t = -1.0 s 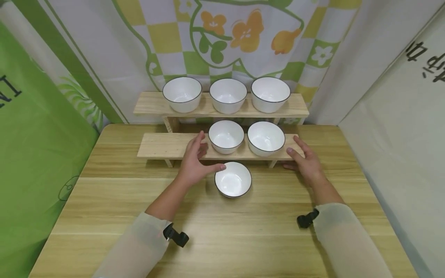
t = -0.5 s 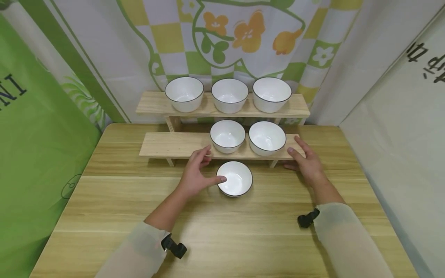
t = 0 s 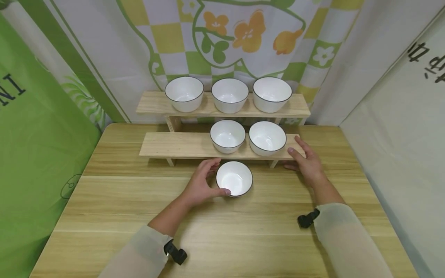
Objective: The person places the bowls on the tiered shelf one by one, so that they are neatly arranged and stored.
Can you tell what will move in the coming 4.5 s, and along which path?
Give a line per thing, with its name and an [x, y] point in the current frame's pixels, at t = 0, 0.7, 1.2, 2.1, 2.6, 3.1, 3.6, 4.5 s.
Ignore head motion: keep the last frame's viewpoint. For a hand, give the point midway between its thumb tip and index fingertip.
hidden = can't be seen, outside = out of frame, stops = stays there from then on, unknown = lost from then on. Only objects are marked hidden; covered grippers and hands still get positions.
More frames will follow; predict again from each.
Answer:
white bowl with dark rim: [234, 179] [234, 179] [235, 179] [230, 178] [223, 177] [209, 171] [198, 162] [184, 146]
left hand: [228, 175] [233, 178] [234, 178] [231, 177] [224, 176] [210, 171] [199, 162] [186, 146]

